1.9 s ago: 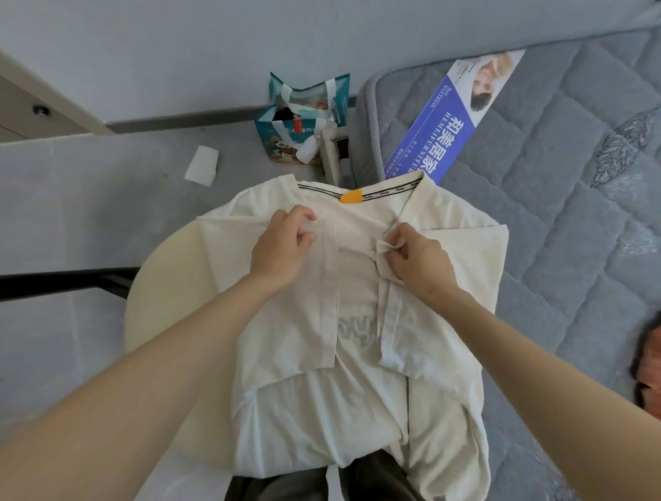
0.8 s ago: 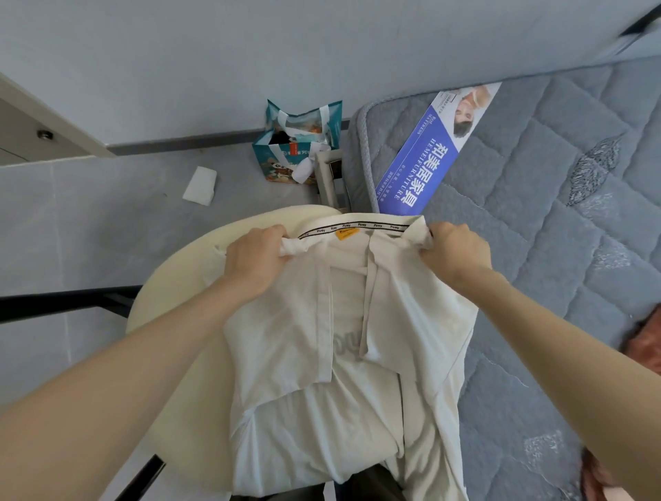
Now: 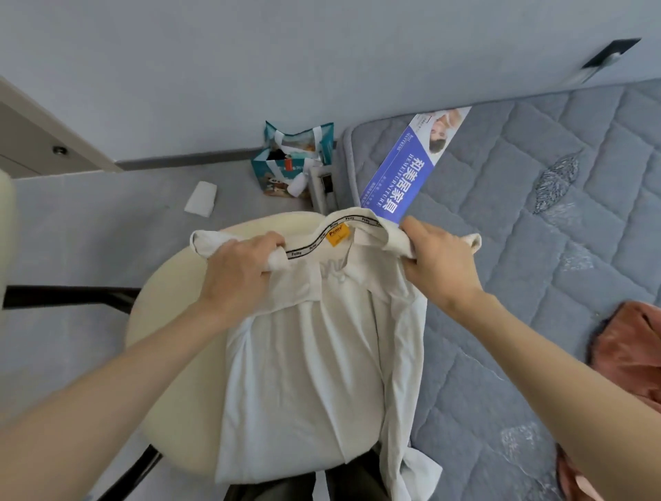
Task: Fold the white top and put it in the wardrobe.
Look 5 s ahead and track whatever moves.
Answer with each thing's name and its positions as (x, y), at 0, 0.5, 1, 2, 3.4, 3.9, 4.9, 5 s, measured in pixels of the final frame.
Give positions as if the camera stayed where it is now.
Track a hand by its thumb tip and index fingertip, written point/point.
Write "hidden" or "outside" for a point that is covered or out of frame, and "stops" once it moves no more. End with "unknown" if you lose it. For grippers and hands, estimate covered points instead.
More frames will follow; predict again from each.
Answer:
white printed T-shirt: (325, 346) (328, 355) (327, 352) outside outside (299, 330) (312, 330) (315, 331)
left hand: (263, 262)/(277, 246) (296, 349)/(295, 333) (279, 295)/(272, 275) outside unknown
right hand: (412, 252)/(409, 244) (370, 359)/(382, 352) (380, 303)/(386, 274) outside/(543, 493) outside (503, 191)/(486, 161) (449, 392)/(423, 362) (438, 388)/(415, 353)

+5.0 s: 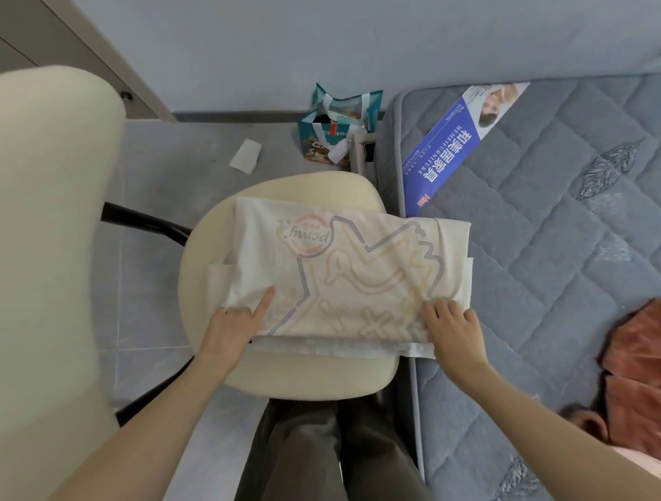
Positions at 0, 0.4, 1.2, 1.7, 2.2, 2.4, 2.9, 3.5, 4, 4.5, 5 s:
white printed T-shirt: (346, 279) (346, 277) (352, 284) (334, 293) (313, 301) (312, 301) (309, 309) (288, 255) (310, 254) (313, 312) (299, 296)
left hand: (217, 349)/(258, 296) (324, 291)/(337, 259) (360, 228)/(364, 208) (301, 249)/(289, 245) (264, 283)/(259, 289) (265, 266)/(263, 275) (275, 288)/(235, 247) (201, 248)/(189, 233) (220, 300)/(251, 270) (254, 323)/(237, 320) (250, 304)/(224, 292)
right hand: (451, 345)/(434, 312) (362, 312)/(370, 268) (390, 357)/(370, 327) (389, 317)/(375, 307) (350, 275)/(369, 250) (343, 267)/(369, 264) (349, 283)/(357, 239) (369, 226)/(377, 203) (395, 276)/(378, 229) (361, 297)/(386, 276) (344, 292)/(347, 247)

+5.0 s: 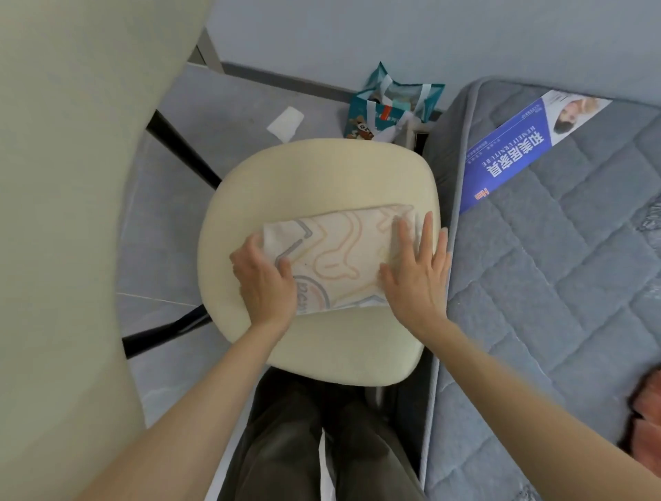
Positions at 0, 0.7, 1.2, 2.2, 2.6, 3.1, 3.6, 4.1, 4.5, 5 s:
left hand: (283, 257)/(258, 239) (326, 262)/(281, 232) (303, 241)/(275, 239) unknown
right hand: (387, 267)/(402, 218) (367, 252)/(412, 216) (378, 237)/(414, 210) unknown

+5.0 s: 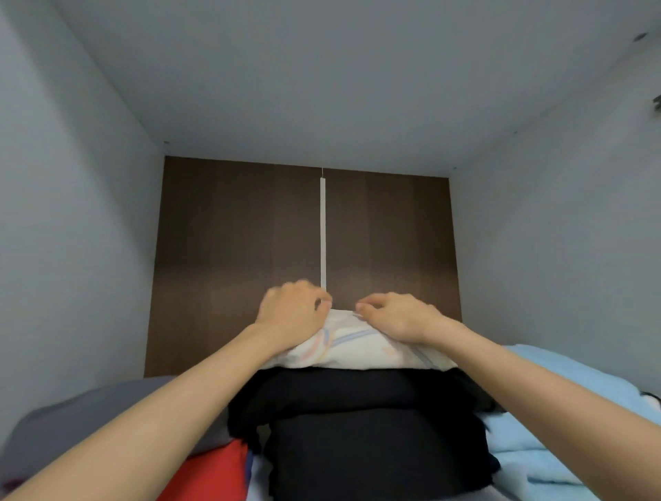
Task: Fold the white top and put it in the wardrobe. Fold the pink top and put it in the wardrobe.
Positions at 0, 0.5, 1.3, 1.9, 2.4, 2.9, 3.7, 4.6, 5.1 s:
left hand: (326, 296)/(324, 295) (310, 303)/(316, 286) unknown
right hand: (359, 300)/(354, 302) (377, 299)/(374, 290) outside unknown

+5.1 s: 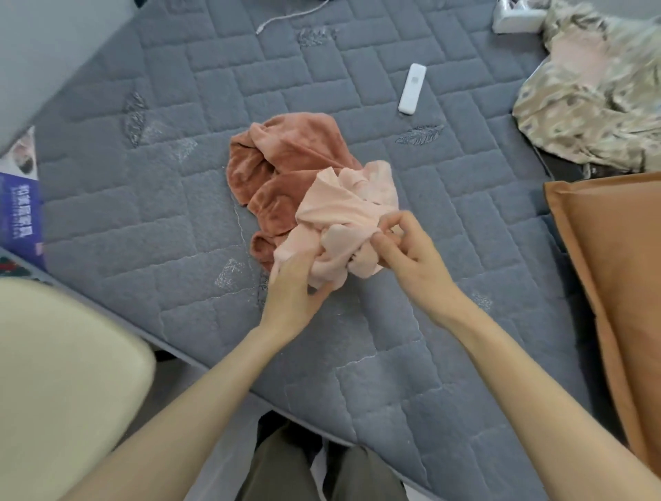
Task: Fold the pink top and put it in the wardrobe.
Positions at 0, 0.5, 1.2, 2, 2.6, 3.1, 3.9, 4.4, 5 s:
pink T-shirt with cartoon print: (341, 222) (232, 498) outside hidden outside outside outside outside (3, 344)
left hand: (331, 279)/(327, 256) (162, 455)/(171, 488) unknown
right hand: (374, 232)/(377, 235) (305, 447)/(312, 382) unknown

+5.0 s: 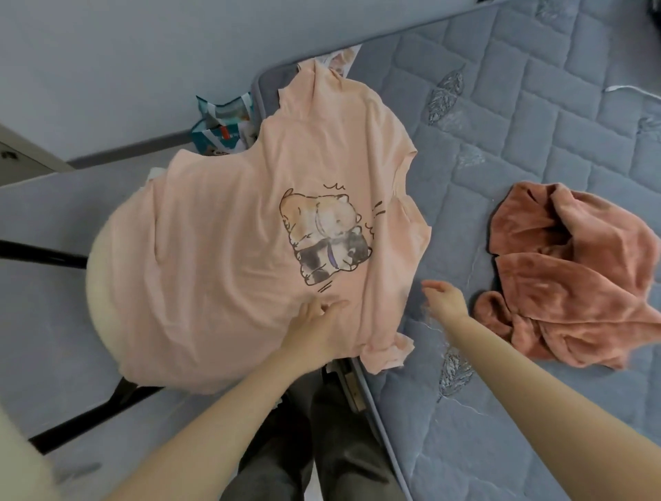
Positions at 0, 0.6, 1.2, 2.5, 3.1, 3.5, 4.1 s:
pink T-shirt with cartoon print: (274, 248) (280, 251) (289, 252) (282, 245) (294, 258) (300, 257) (297, 227)
left hand: (347, 345)/(348, 296) (387, 340)/(386, 322) (376, 335)/(382, 339) (355, 293)/(348, 307) (363, 324)/(365, 338) (344, 291)/(332, 288) (304, 127)/(293, 125)
right hand: (430, 291)/(422, 285) (415, 256)/(418, 264) (430, 283)/(426, 284) (411, 258)/(427, 254) (471, 295)/(467, 289) (464, 280)/(454, 265) (371, 129)/(372, 114)

